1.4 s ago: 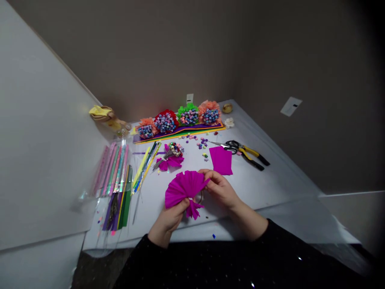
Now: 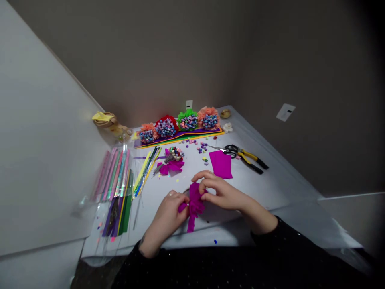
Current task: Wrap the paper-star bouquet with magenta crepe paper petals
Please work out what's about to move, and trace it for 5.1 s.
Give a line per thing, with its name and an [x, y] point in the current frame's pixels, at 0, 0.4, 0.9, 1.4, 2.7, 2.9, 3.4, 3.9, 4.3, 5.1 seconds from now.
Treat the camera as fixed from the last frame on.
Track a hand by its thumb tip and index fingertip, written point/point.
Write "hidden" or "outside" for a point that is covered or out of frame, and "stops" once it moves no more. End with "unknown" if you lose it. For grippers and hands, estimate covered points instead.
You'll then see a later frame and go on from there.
ruffled magenta crepe paper petal: [194, 205] [195, 203] [151, 162] [163, 158] stops
magenta crepe paper sheet: [221, 165] [221, 165] [221, 165] [221, 165] [221, 165] [221, 165] [222, 163] [236, 160] [196, 161] [204, 177]
left hand: [187, 207]/[191, 208] [188, 211]/[191, 211] [157, 170]/[155, 168] [158, 160]/[159, 159] [158, 163]/[163, 160] [156, 165]/[163, 152] [181, 172]/[191, 163] [197, 177]/[206, 175] [195, 167]/[199, 168] [198, 171]/[196, 167]
right hand: [201, 197]/[202, 199] [204, 199]/[208, 199] [214, 187]/[219, 190] [214, 193]/[218, 196] [214, 191]/[218, 194] [215, 191]/[219, 194] [227, 167]/[228, 165] [240, 160]/[242, 158] [201, 177]/[194, 168] [216, 167]/[215, 163]

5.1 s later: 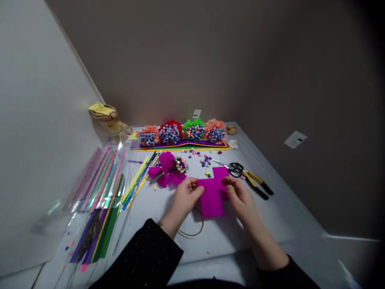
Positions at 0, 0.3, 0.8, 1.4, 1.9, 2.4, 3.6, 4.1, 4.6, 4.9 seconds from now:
magenta crepe paper sheet: [211, 197] [202, 192] [208, 192] [250, 179] [240, 217] [218, 230] [214, 227] [199, 174] [207, 176] [208, 174]
left hand: [204, 188]/[201, 184] [200, 181]/[195, 179] [203, 182]/[199, 179] [214, 191]/[207, 175] [238, 214]/[226, 189] [204, 215]/[203, 209] [201, 218]/[198, 210] [192, 173]/[194, 163] [196, 185]/[200, 175] [209, 188]/[208, 179]
right hand: [223, 187]/[221, 181] [226, 190]/[227, 183] [237, 185]/[237, 182] [258, 184]/[261, 189] [252, 212]/[234, 201] [235, 224]/[223, 207] [226, 228]/[210, 211] [204, 171]/[203, 162] [208, 178]/[206, 171] [207, 183]/[205, 176]

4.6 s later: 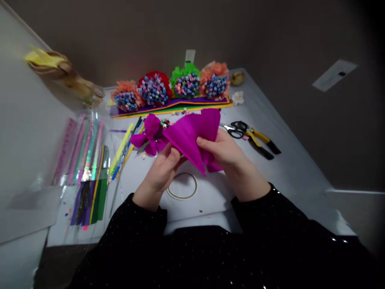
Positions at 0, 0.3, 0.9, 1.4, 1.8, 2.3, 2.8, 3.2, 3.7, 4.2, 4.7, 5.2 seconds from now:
magenta crepe paper sheet: [194, 138] [195, 137] [182, 141] [181, 150] [192, 143] [176, 139] [186, 141] [183, 141] [178, 142] [176, 149] [185, 139] [181, 145]
left hand: [177, 150]/[186, 139] [195, 153]/[196, 143] [165, 137]/[164, 130] [168, 136]/[171, 135] [166, 139]/[181, 134] [173, 142]/[172, 137] [174, 142]/[166, 134] [183, 146]/[180, 139] [167, 139]/[168, 135] [165, 138]/[168, 136] [179, 146]/[176, 137] [165, 140]/[167, 137]
right hand: [195, 141]/[194, 134] [193, 147]/[192, 138] [193, 148]/[189, 129] [186, 154]/[179, 146] [186, 148]/[184, 142] [186, 143]/[185, 140] [183, 147]/[183, 133] [183, 144]/[183, 135] [180, 152]/[180, 140] [177, 162]/[174, 152] [186, 143]/[186, 132] [180, 157]/[177, 141]

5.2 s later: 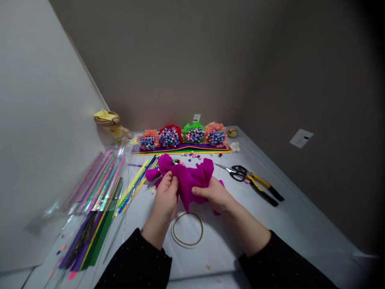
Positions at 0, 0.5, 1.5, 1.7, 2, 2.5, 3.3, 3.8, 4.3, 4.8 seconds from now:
magenta crepe paper sheet: [192, 181] [198, 176] [198, 175] [208, 169] [198, 176] [206, 171] [200, 174] [194, 176] [203, 174] [196, 176]
left hand: [180, 175]/[180, 173] [187, 178]/[184, 168] [183, 175]/[179, 169] [191, 181]/[184, 169] [188, 179]/[189, 174] [211, 207]/[195, 170] [195, 185]/[189, 174] [177, 176]/[180, 176] [188, 182]/[182, 172] [176, 174]/[177, 177]
right hand: [191, 191]/[188, 177] [192, 188]/[193, 178] [195, 180]/[196, 171] [200, 174]/[201, 167] [195, 181]/[196, 170] [197, 180]/[197, 175] [194, 183]/[194, 173] [195, 180]/[197, 170] [203, 170]/[201, 167] [201, 176]/[197, 168]

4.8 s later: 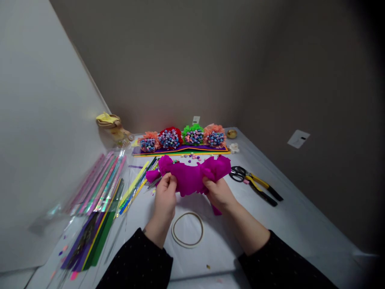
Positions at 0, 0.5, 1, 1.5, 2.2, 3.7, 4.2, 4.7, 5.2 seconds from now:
magenta crepe paper sheet: [196, 177] [196, 182] [201, 179] [198, 181] [193, 177] [183, 207] [174, 192] [172, 182] [175, 192]
left hand: [176, 174]/[177, 177] [182, 177]/[180, 180] [194, 186]/[191, 178] [193, 188]/[190, 177] [166, 181]/[162, 171] [184, 199]/[203, 189] [167, 179]/[170, 172] [163, 170]/[156, 163] [164, 181]/[165, 178]
right hand: [200, 176]/[197, 169] [191, 188]/[192, 180] [194, 186]/[194, 183] [197, 182]/[197, 173] [201, 174]/[200, 168] [191, 222]/[183, 210] [207, 175]/[208, 175] [198, 181]/[199, 186] [209, 172]/[211, 167]

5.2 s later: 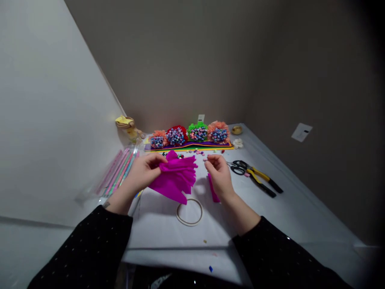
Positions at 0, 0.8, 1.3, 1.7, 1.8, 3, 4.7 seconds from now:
magenta crepe paper sheet: [176, 177] [187, 198] [190, 192] [192, 191] [190, 190] [192, 186] [197, 168]
left hand: [167, 168]/[168, 165] [186, 184]/[186, 180] [189, 183]/[188, 179] [184, 181]/[185, 182] [186, 180]/[187, 182] [184, 184]/[183, 186] [190, 177]/[192, 178]
right hand: [206, 163]/[209, 159] [189, 193]/[187, 186] [189, 195]/[186, 186] [187, 197]/[182, 185] stops

